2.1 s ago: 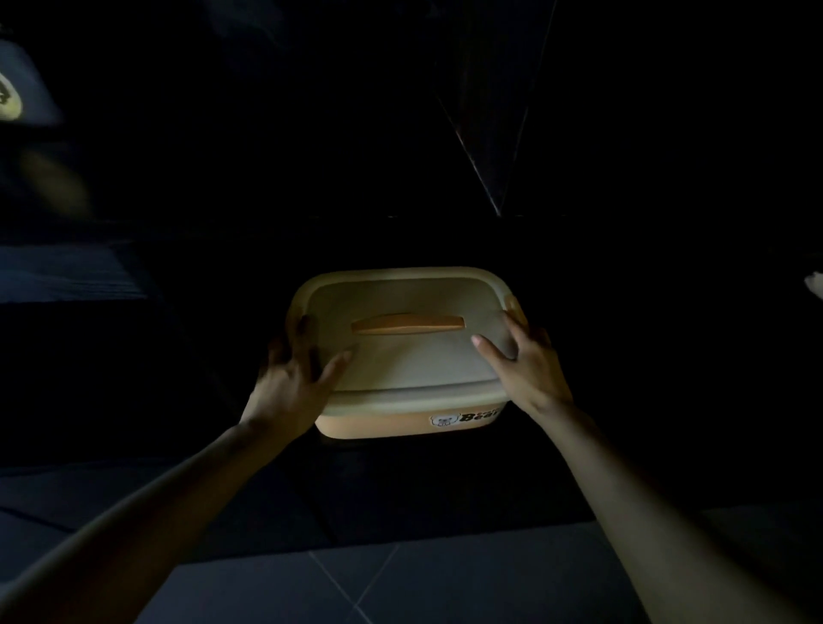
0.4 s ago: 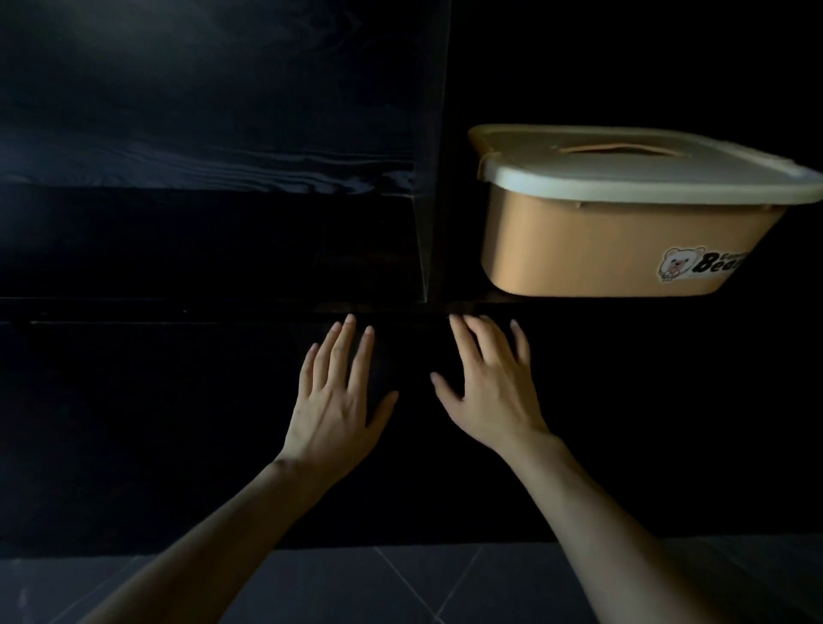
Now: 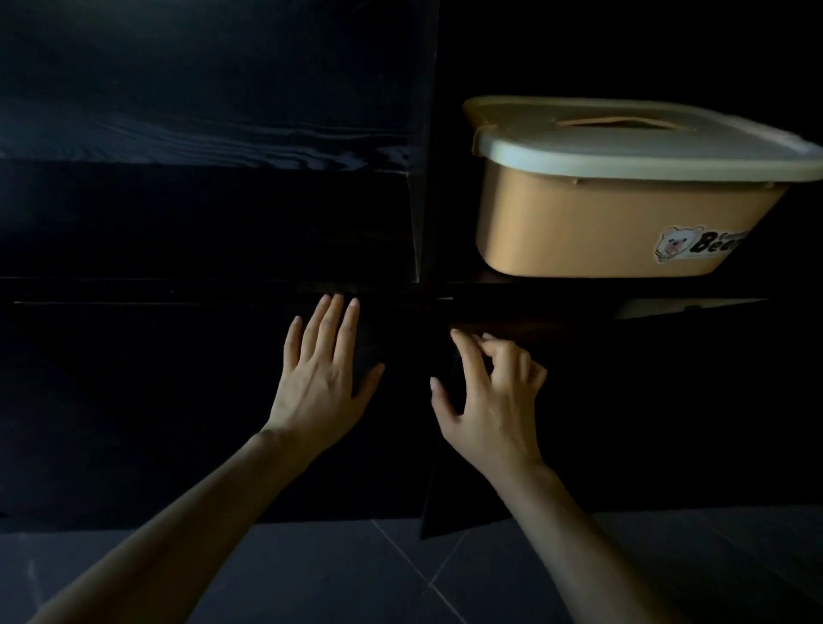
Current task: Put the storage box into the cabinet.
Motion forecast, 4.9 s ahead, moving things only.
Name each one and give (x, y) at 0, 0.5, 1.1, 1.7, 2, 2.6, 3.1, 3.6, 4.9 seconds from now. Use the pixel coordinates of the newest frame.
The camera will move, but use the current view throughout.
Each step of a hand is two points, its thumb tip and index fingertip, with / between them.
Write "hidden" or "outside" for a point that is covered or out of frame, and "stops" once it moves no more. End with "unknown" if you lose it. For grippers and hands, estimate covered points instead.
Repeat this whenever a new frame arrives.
orange storage box with pale lid: (633, 185) (633, 185) (633, 185) (633, 185) (633, 185) (603, 176) (617, 194) (708, 281) (524, 435)
black cabinet door: (579, 414) (631, 456) (682, 528) (687, 500) stops
left hand: (384, 364)/(351, 301) (448, 411)/(414, 322) (562, 396)/(518, 268) (566, 239)/(533, 152) (611, 137)/(568, 65) (558, 144)/(497, 104) (558, 167)/(482, 119) (674, 234)/(513, 116) (497, 450)/(463, 408)
right hand: (435, 378)/(460, 335) (508, 440)/(558, 498) (790, 608)/outside (728, 286)/(770, 275) (736, 141)/(771, 119) (664, 137)/(707, 99) (685, 153)/(766, 128) outside (566, 411)/(594, 400)

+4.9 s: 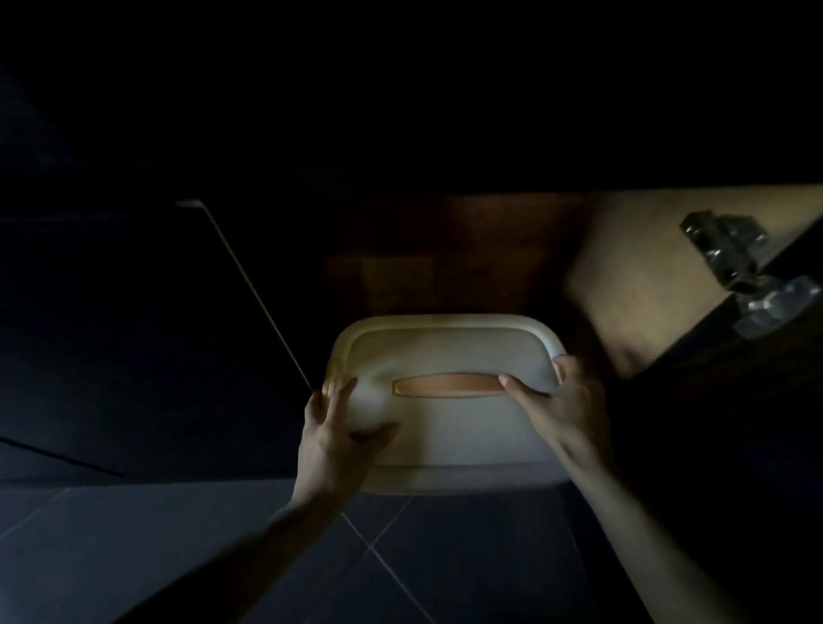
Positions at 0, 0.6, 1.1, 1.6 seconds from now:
left hand: (395, 432)/(355, 373) (417, 416)/(390, 377) (413, 398)/(385, 365) (431, 438)/(413, 387)
right hand: (502, 375)/(550, 357) (487, 382)/(524, 362) (478, 383)/(510, 359) (451, 429)/(461, 390)

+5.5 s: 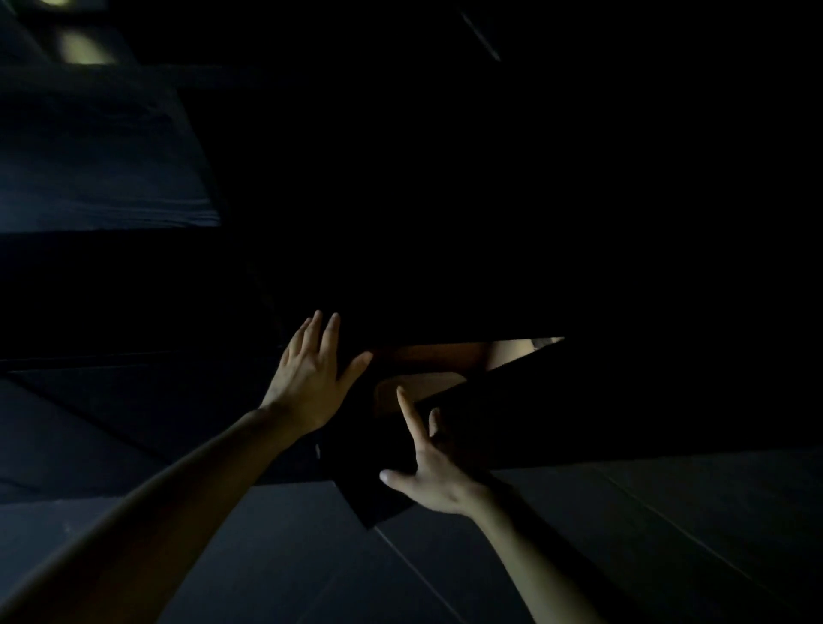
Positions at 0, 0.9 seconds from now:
black cabinet door: (469, 431) (423, 398)
left hand: (366, 356)/(333, 309) (326, 363)/(300, 315)
right hand: (381, 470)/(408, 387) (357, 411)/(376, 356)

